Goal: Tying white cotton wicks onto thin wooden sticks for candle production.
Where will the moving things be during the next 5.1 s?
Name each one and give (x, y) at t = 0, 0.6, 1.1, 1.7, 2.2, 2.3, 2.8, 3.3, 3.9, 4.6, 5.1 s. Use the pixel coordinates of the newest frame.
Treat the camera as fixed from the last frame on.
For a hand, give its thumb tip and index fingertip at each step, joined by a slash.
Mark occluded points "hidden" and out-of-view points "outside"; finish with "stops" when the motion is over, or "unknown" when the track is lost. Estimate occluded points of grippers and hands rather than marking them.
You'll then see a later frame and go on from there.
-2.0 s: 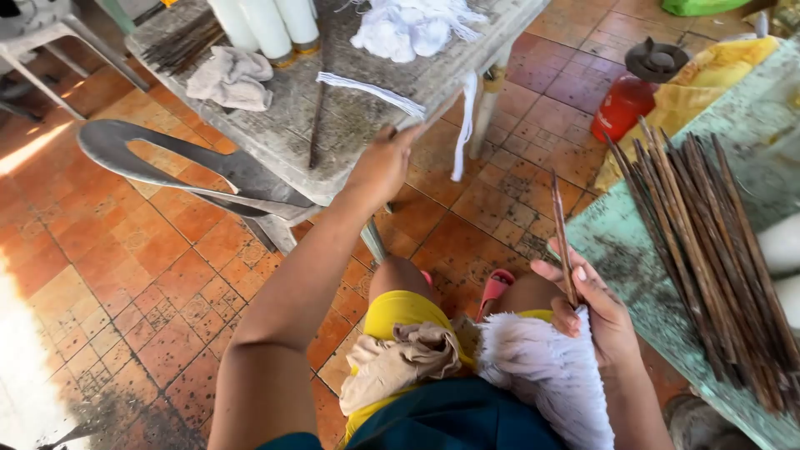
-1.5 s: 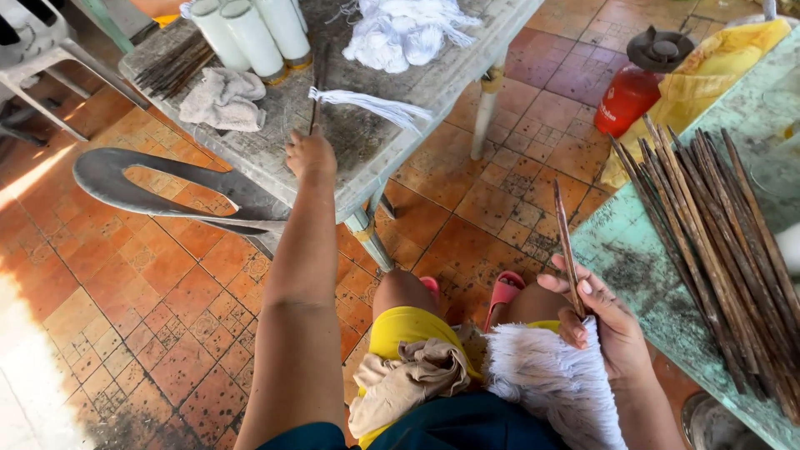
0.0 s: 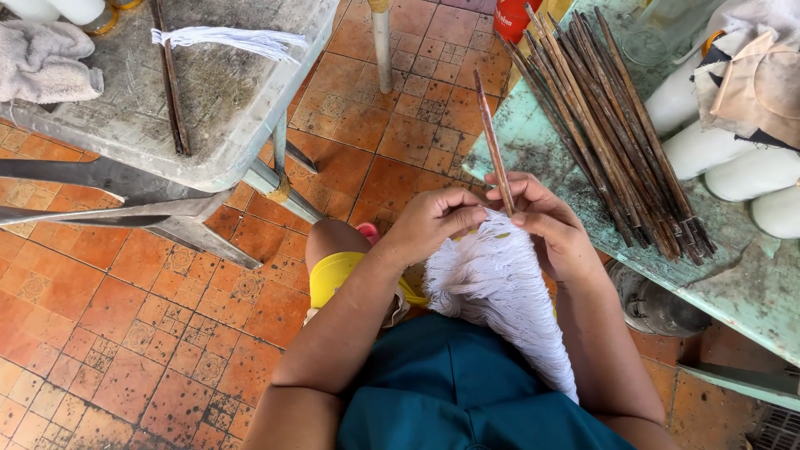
left hand: (483, 210)/(483, 215) (496, 226)/(494, 223) (472, 200)/(475, 210) (471, 213)/(474, 180) (479, 205)/(480, 209) (474, 201)/(478, 208) (473, 205)/(476, 207) (480, 208)/(479, 211) (478, 204)/(476, 208) (472, 201)/(476, 207) (475, 198)/(479, 205)
right hand: (513, 216)/(492, 195) (511, 215)/(493, 198) (498, 237)/(493, 195) (502, 212)/(495, 194) (507, 208)/(497, 204) (504, 210)/(496, 206) (499, 215)/(496, 210) (498, 217)/(496, 211) (497, 215)/(495, 212) (501, 208)/(496, 211) (495, 214)/(488, 208)

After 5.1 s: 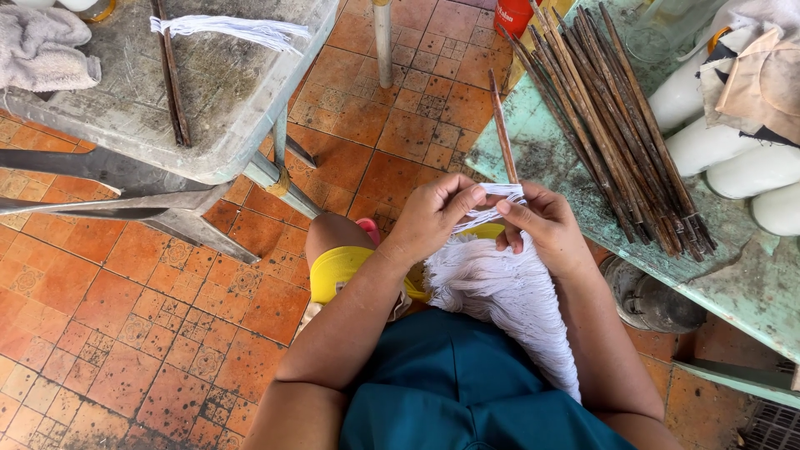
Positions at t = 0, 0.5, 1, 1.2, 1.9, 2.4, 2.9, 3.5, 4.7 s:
left hand: (480, 188)/(482, 196) (477, 191)/(479, 195) (479, 208)/(478, 204) (479, 206)/(478, 203) (483, 196)/(480, 201) (486, 207)/(482, 206) (484, 203)/(479, 201) (500, 224)/(484, 221) (507, 224)/(498, 216)
right hand: (498, 205)/(491, 199) (492, 214)/(491, 200) (495, 213)/(495, 199) (497, 212)/(497, 198) (496, 219)/(497, 196) (498, 219)/(500, 195) (503, 207)/(499, 190) (497, 208)/(496, 183) (521, 192)/(502, 182)

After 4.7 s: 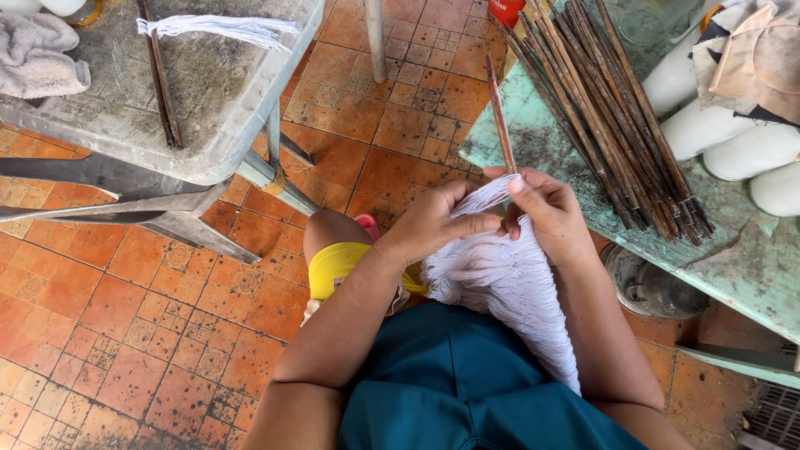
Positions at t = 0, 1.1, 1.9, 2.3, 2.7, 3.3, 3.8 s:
wooden stick loaded with a thick bundle of white wicks: (506, 275) (489, 276) (490, 276) stops
left hand: (499, 216)/(491, 208) (458, 202)/(463, 198) (467, 224)/(462, 227) (465, 217)/(452, 226) (466, 219)/(470, 213) (471, 214)/(464, 221) (456, 183)/(459, 198)
right hand: (513, 183)/(494, 173) (471, 249)/(479, 217) (484, 240)/(489, 214) (486, 241)/(491, 214) (487, 237)/(494, 212) (486, 234)/(493, 210) (477, 240)/(482, 196)

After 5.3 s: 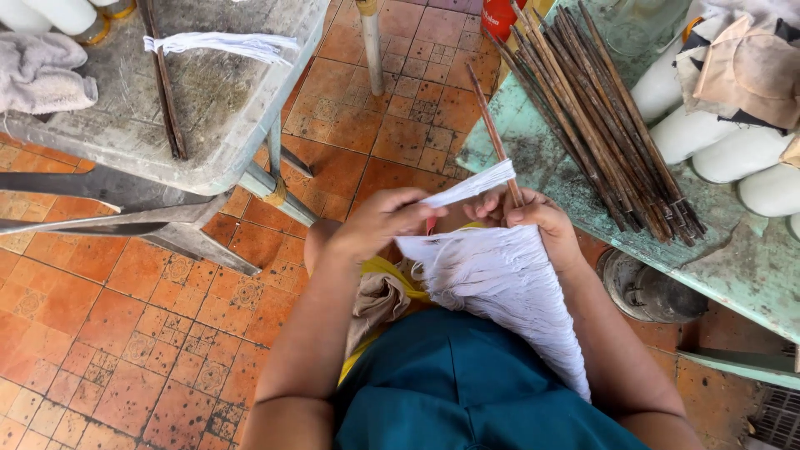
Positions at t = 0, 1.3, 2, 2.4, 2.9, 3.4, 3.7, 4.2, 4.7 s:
wooden stick loaded with a thick bundle of white wicks: (510, 278) (511, 251) (513, 257) (518, 258) (504, 269) (502, 274) (503, 276) (502, 268) (494, 266)
thin dark wooden stick: hidden (547, 115) (510, 103) (444, 82) (297, 33) (310, 42) (330, 48) (470, 168) (448, 176)
left hand: (428, 208)/(437, 213) (548, 138)/(543, 136) (531, 138)/(528, 145) (443, 70)/(459, 49) outside outside (276, 3)/outside (411, 172)/(401, 166) (333, 188)/(342, 161)
right hand: (504, 211)/(491, 208) (515, 196)/(488, 148) (515, 196)/(488, 149) (532, 188)/(502, 140) (520, 180)/(464, 163) (506, 177)/(455, 170) (505, 177)/(456, 174) (547, 152)/(471, 148) (518, 159)/(466, 153)

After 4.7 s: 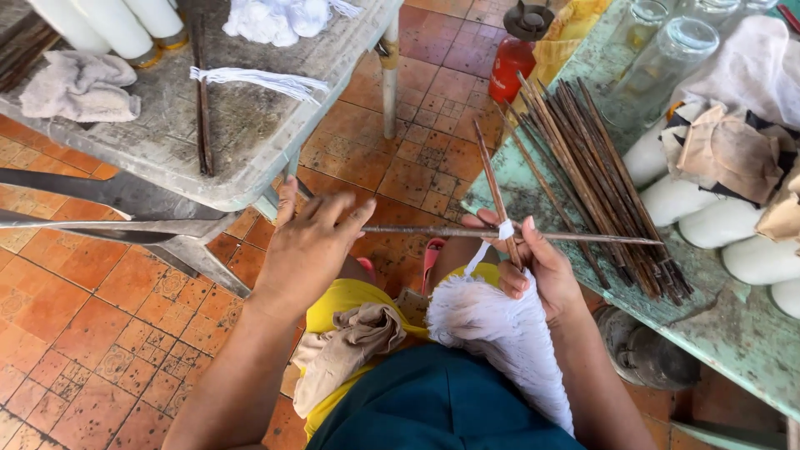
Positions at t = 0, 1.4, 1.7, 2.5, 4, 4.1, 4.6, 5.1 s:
thin dark wooden stick: (475, 233) (183, 101) (192, 114) stops
left hand: (357, 229)/(369, 206) (247, 118)/(241, 100) (492, 267)/(496, 257) (496, 268)/(492, 274) (408, 244)/(413, 242) (448, 224)/(462, 205) (485, 244)/(489, 250) (496, 250)/(499, 249)
right hand: (532, 220)/(483, 209) (528, 229)/(502, 230) (538, 236)/(506, 232) (512, 276)/(502, 237) (504, 251)/(494, 256) (491, 258)/(479, 264) (517, 241)/(514, 251) (513, 241)/(519, 259)

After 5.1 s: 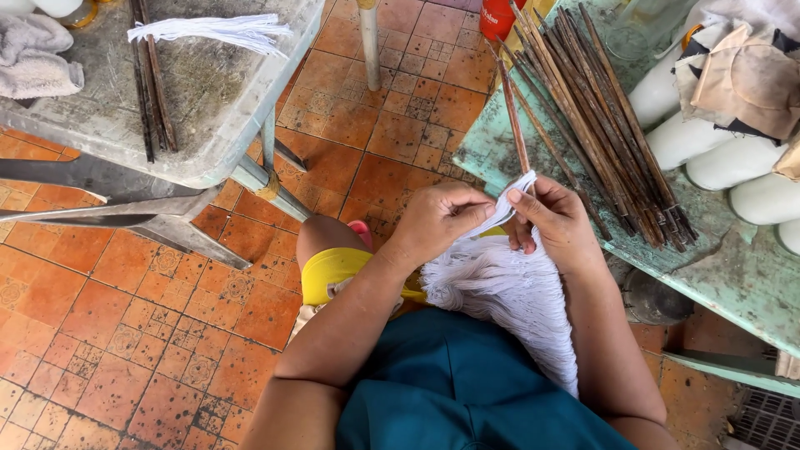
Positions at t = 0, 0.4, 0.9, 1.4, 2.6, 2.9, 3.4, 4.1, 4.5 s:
left hand: (493, 203)/(496, 202) (484, 194)/(491, 196) (494, 186)/(492, 189) (494, 192)/(488, 198) (504, 205)/(497, 206) (506, 207)/(502, 210) (497, 196)/(493, 202) (491, 196)/(489, 198) (502, 203)/(495, 207)

